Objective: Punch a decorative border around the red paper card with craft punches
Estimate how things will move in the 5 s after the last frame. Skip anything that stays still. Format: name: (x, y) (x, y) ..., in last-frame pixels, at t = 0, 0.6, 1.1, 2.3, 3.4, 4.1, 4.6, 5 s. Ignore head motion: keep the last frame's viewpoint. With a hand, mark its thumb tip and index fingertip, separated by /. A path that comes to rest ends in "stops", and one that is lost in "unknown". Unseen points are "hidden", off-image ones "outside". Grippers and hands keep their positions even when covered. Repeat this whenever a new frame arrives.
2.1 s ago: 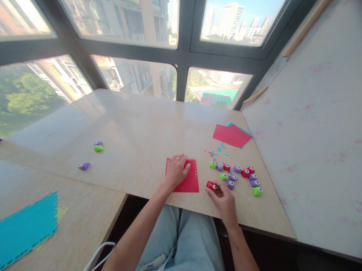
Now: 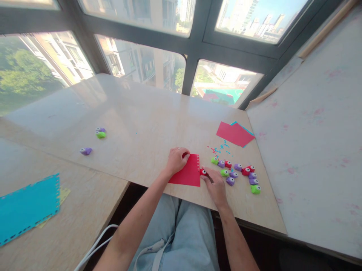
right hand: (204, 174)/(201, 167) (202, 176)/(203, 165) (202, 178)/(199, 172) (201, 178)/(200, 172) (201, 178)/(200, 173) (200, 178)/(200, 174) (201, 178)/(201, 173) (202, 171)/(204, 176)

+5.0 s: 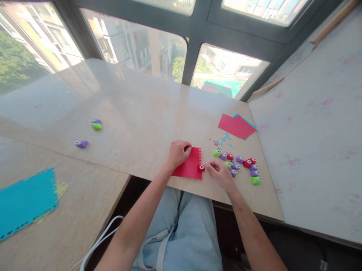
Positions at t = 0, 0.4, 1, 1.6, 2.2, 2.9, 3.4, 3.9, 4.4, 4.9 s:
red craft punch: (201, 168) (200, 168) (201, 168) (201, 167) (201, 168) (202, 168) (201, 167) (202, 167) (202, 167) (214, 168)
right hand: (205, 164)/(206, 168) (202, 164)/(203, 167) (202, 164)/(205, 167) (202, 164)/(205, 167) (202, 164)/(205, 167) (201, 164)/(208, 168) (202, 165)/(207, 169) (201, 165)/(208, 169) (203, 169)/(203, 162) (214, 170)/(214, 166)

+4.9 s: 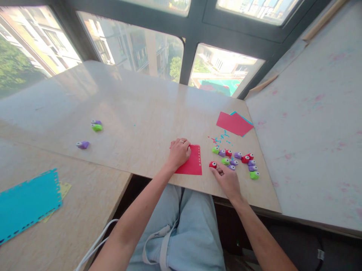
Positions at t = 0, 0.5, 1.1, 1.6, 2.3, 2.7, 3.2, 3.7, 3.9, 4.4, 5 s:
green craft punch: (97, 128) (97, 128) (97, 128) (97, 128) (95, 128) (98, 127) (107, 130) (134, 134) (155, 141) (203, 163) (208, 168)
left hand: (188, 148)/(190, 147) (188, 147)/(190, 146) (187, 145)/(190, 144) (172, 137)/(174, 135) (104, 132)/(91, 125) (101, 130)/(92, 126) (109, 131)/(105, 128) (135, 138)/(133, 133) (154, 145)/(154, 139) (201, 168)/(203, 158) (202, 171)/(207, 163)

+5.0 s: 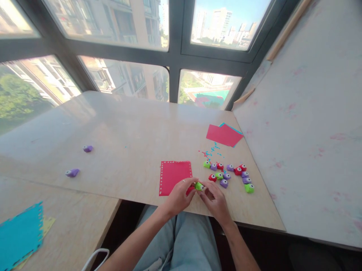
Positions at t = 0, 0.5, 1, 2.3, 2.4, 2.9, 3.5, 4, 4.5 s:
left hand: (194, 190)/(198, 181) (190, 197)/(194, 180) (183, 190)/(192, 179) (186, 191)/(187, 194) (185, 190)/(186, 194) (186, 191)/(187, 194) (188, 193)/(189, 194) (189, 191)/(191, 181) (184, 185)/(189, 179)

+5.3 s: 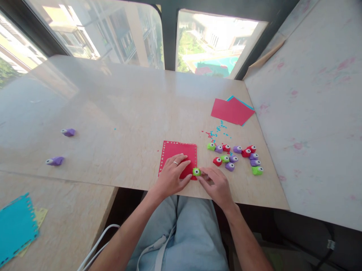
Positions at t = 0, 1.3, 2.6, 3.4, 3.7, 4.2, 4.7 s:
right hand: (199, 175)/(198, 171) (198, 174)/(198, 169) (196, 170)/(206, 175) (195, 171)/(207, 174) (194, 171)/(207, 173) (193, 172)/(206, 176) (194, 175)/(197, 164)

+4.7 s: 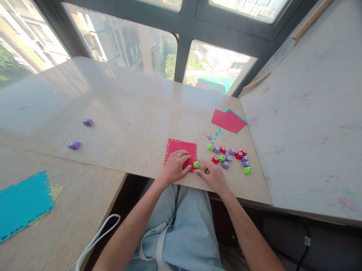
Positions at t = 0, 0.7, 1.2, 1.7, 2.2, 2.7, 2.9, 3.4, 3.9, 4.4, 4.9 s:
green craft punch: (196, 165) (209, 163) stops
purple craft punch: (88, 122) (88, 122) (88, 122) (88, 122) (89, 124) (106, 125) (124, 129) (186, 157) (194, 168) (204, 168) (203, 168)
left hand: (190, 166)/(191, 158) (188, 164)/(191, 158) (171, 154)/(174, 153) (100, 133)/(84, 124) (91, 126)/(79, 121) (108, 127)/(95, 120) (128, 132)/(117, 124) (184, 162)/(187, 149) (192, 173)/(197, 157) (191, 175)/(197, 159) (190, 173)/(192, 166)
right hand: (195, 168)/(197, 160) (209, 166)/(210, 160) (213, 167)/(213, 163) (210, 171)/(214, 164) unknown

